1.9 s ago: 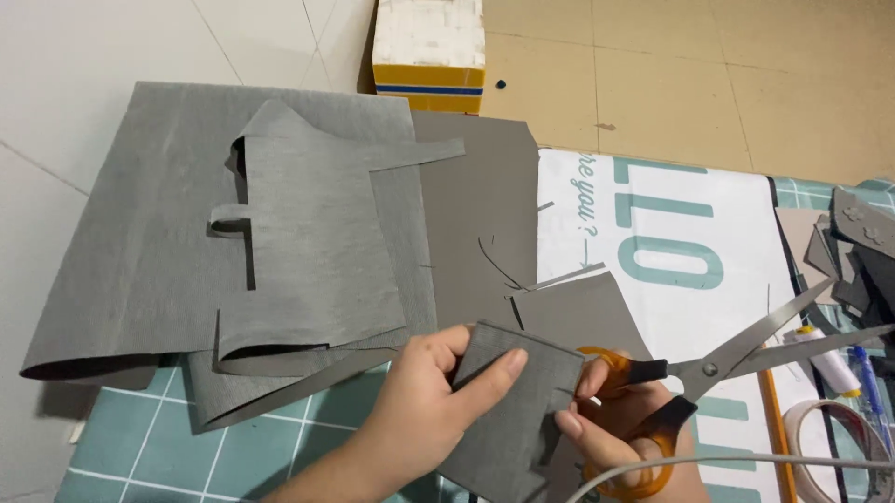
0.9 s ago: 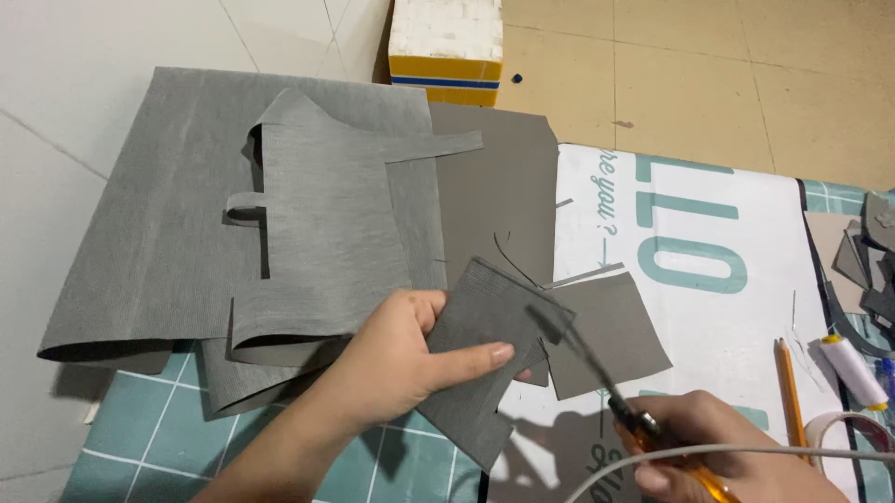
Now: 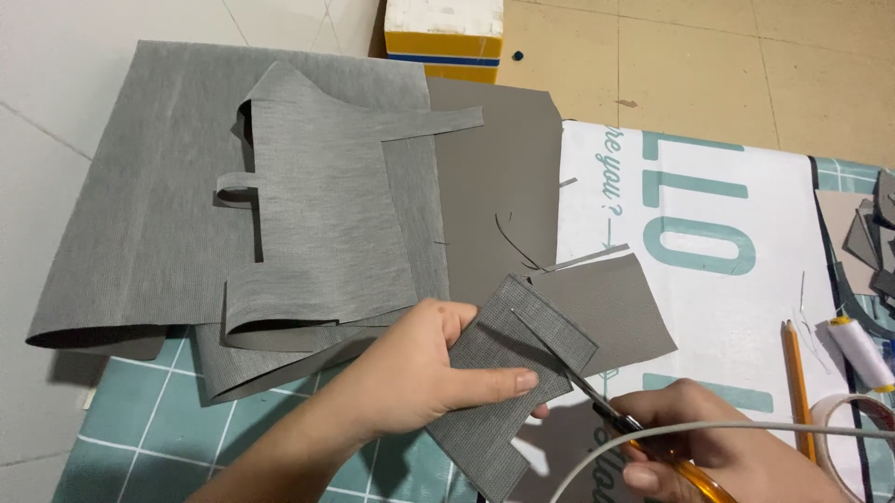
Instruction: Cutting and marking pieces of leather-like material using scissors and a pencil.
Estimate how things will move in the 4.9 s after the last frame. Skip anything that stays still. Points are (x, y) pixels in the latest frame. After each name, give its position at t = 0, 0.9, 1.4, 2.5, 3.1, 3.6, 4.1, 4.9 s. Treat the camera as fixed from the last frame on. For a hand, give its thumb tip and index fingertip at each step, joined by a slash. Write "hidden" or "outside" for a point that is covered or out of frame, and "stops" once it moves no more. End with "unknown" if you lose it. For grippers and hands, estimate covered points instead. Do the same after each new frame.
orange-handled scissors: (604, 404) (717, 326) (716, 316) (710, 262) (742, 271) stops
notched grey leather piece: (510, 380) (533, 382) (493, 345) (561, 372) (592, 353) (555, 353) (522, 350) (542, 333)
grey leather rectangle with marked outline: (608, 310) (608, 310) (608, 310) (608, 310) (608, 310) (608, 310) (631, 328) (683, 337)
small grey leather strip: hidden (591, 390) (612, 398) (703, 307) (735, 326) stops
left hand: (522, 389)/(525, 371) (541, 374)/(537, 362) (501, 311)/(487, 328) (535, 383)/(549, 373) (515, 410)/(578, 377) (521, 339)/(522, 309) (491, 334)/(495, 308) (482, 327)/(494, 302)
right hand: (624, 459)/(625, 424) (587, 382)/(615, 368) (614, 378)/(637, 367) (711, 296)/(727, 281) (643, 337)/(633, 324) (631, 329)/(673, 286) (622, 348)/(652, 307) (621, 368)/(625, 365)

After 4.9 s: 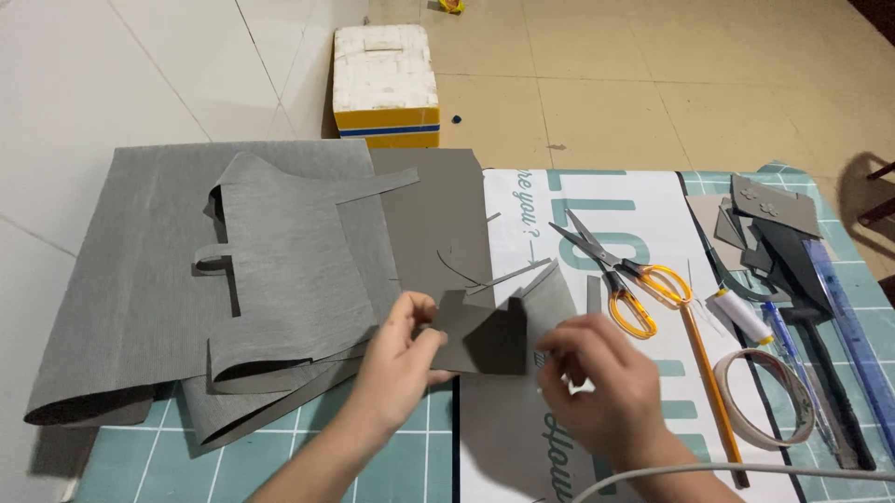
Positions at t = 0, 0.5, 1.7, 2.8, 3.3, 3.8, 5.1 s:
orange-handled scissors: (610, 261) (610, 261) (610, 261) (577, 314) (524, 379) stops
notched grey leather piece: (482, 335) (467, 357) (480, 371) stops
grey leather rectangle with marked outline: (548, 307) (522, 338) (472, 311) (456, 305) (415, 279) (413, 286) (410, 290)
left hand: (435, 337)/(444, 316) (452, 358)/(464, 336) (440, 325)/(459, 316) (455, 325)/(450, 316) (433, 322)/(431, 303) (438, 322)/(432, 320) (438, 324)/(434, 319)
right hand: (548, 354)/(546, 349) (534, 336)/(544, 307) (616, 317)/(653, 299) (541, 355)/(534, 357) (517, 436)/(530, 447) (523, 438)/(528, 445) (530, 427)/(529, 445)

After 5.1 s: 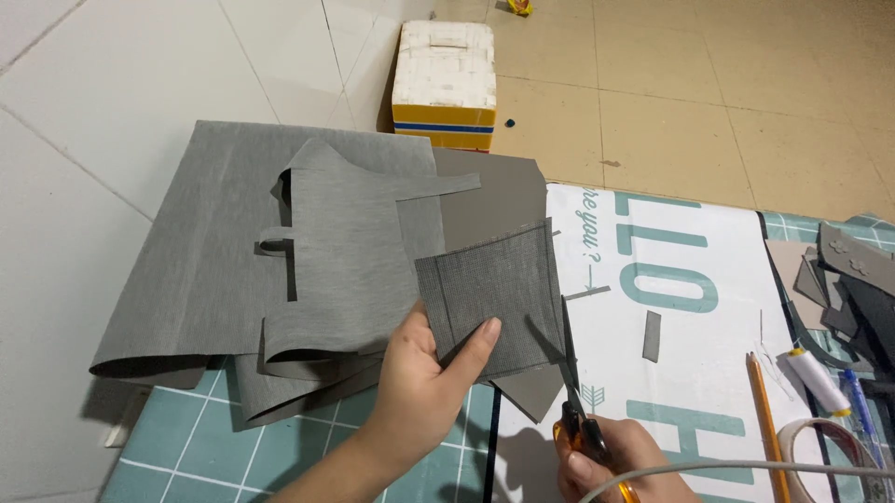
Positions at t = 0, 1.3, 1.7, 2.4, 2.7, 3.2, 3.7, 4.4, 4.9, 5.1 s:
orange-handled scissors: (573, 398) (559, 392) (558, 392) (556, 392) (570, 382) (567, 383) (565, 386) (586, 383) (593, 374) (593, 372)
grey leather rectangle with marked outline: (492, 305) (484, 299) (483, 297) (484, 298) (507, 322) (506, 320) (507, 320) (527, 344) (535, 352) (535, 357)
left hand: (491, 333)/(487, 328) (484, 324)/(484, 316) (481, 322)/(483, 310) (479, 324)/(477, 324) (501, 345)/(496, 343) (501, 345)/(502, 336) (501, 345)/(504, 332) (519, 368)/(516, 359) (528, 377)/(520, 374) (526, 377)/(525, 366)
right hand: (567, 448)/(561, 465) (550, 435)/(551, 452) (549, 439)/(549, 451) (554, 436)/(550, 449) (576, 427)/(561, 453) (567, 426)/(560, 452) (556, 430)/(557, 446) (582, 419)/(553, 440) (605, 408)/(576, 442) (594, 408)/(580, 445)

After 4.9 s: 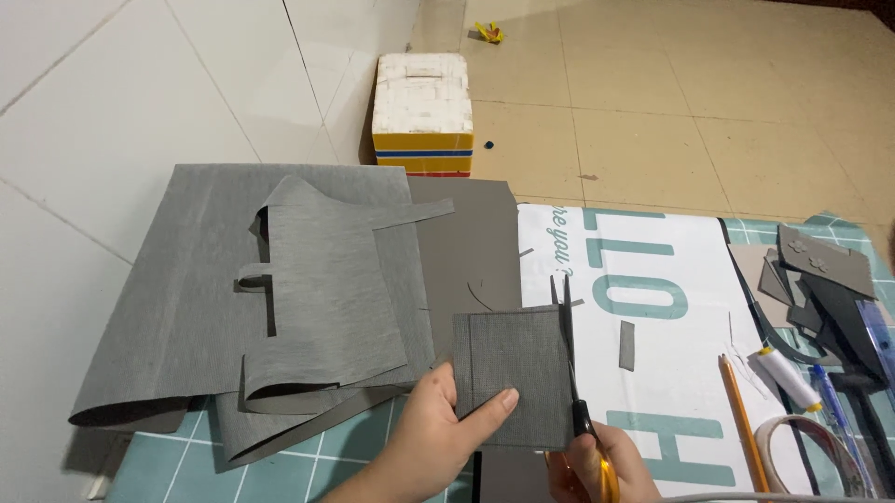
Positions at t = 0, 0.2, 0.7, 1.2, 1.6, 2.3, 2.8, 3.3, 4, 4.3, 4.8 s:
orange-handled scissors: (576, 394) (576, 391) (683, 338) (677, 367) (604, 372) (564, 409) (565, 403) (558, 402) (557, 401) (565, 400) (569, 399)
grey leather rectangle with marked outline: (512, 377) (512, 381) (524, 391) (519, 378) (462, 331) (458, 334) (459, 334) (453, 333) (453, 333) (477, 354) (482, 357)
left hand: (506, 402)/(499, 400) (504, 403)/(503, 391) (511, 412)/(501, 355) (507, 396)/(512, 379) (454, 351)/(463, 342) (454, 353)/(465, 350) (457, 354)/(468, 354) (453, 351)/(465, 346) (449, 349)/(457, 345) (470, 373)/(477, 374) (475, 375)/(481, 379)
right hand: (588, 428)/(563, 464) (577, 428)/(568, 467) (623, 357)/(601, 375) (578, 399)/(593, 403) (589, 418)/(578, 435) (562, 468)/(573, 490) (568, 456)/(574, 487) (558, 451)/(566, 475) (554, 462)/(560, 469) (575, 448)/(569, 475) (569, 451)/(573, 473)

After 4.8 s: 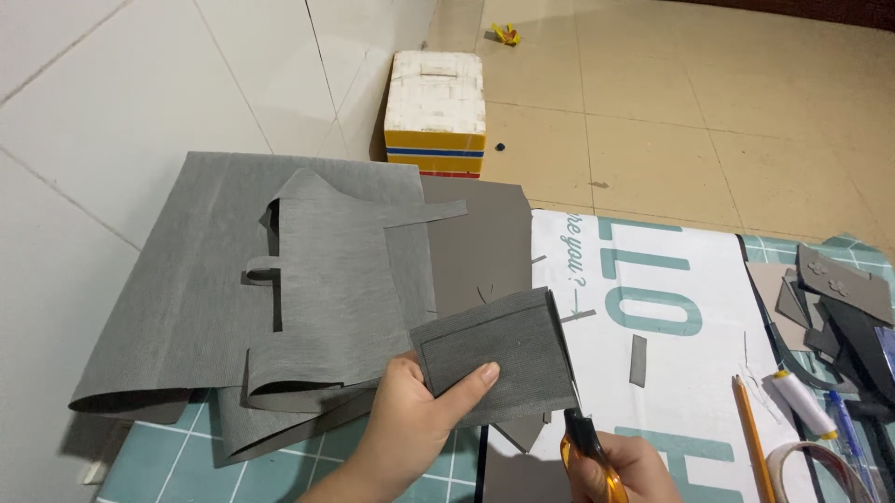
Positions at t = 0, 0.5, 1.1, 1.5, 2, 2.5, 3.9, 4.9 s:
orange-handled scissors: (576, 405) (576, 410) (604, 380) (671, 365) (679, 382) (557, 422) (552, 415) (548, 415)
grey leather rectangle with marked outline: (494, 358) (497, 362) (510, 377) (534, 401) (537, 394) (461, 314) (478, 324) (473, 324)
left hand: (486, 376)/(492, 380) (489, 376)/(496, 378) (502, 392)/(503, 392) (512, 413)/(506, 362) (524, 425)/(522, 406) (460, 349)/(465, 340) (475, 358)/(476, 354) (470, 352)/(475, 352)
right hand: (574, 457)/(577, 479) (573, 453)/(578, 485) (632, 428)/(595, 429) (606, 403)/(590, 402) (589, 429)/(599, 418) (553, 488)/(553, 496) (554, 476)/(550, 484) (549, 473)/(553, 487)

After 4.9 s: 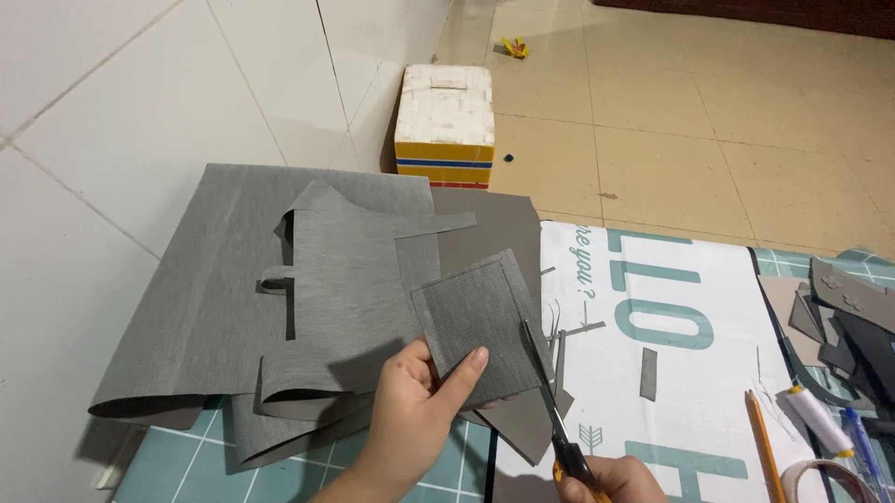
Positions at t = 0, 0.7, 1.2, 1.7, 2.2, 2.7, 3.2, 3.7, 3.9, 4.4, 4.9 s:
orange-handled scissors: (557, 423) (574, 428) (576, 428) (573, 424) (573, 425) (567, 435) (572, 437) (573, 438) (573, 439) (576, 439) (620, 386)
grey leather rectangle with marked outline: (481, 331) (503, 357) (508, 366) (504, 363) (505, 366) (500, 390) (506, 405) (510, 411) (511, 412) (515, 417) (515, 424)
left hand: (478, 359)/(483, 359) (499, 392)/(500, 361) (507, 399)/(506, 368) (504, 395)/(504, 364) (504, 396)/(505, 364) (497, 380)/(500, 402) (505, 391)/(494, 421) (508, 393)/(489, 432) (507, 392)/(502, 423) (510, 396)/(493, 429) (518, 403)/(499, 426)
right hand: (559, 482)/(563, 496) (597, 479)/(560, 490) (587, 473)/(564, 484) (577, 476)/(569, 489) (567, 476)/(570, 494) (572, 484)/outside (583, 485)/outside (579, 486)/outside (569, 485)/outside (575, 490)/outside (648, 418)/(599, 438)

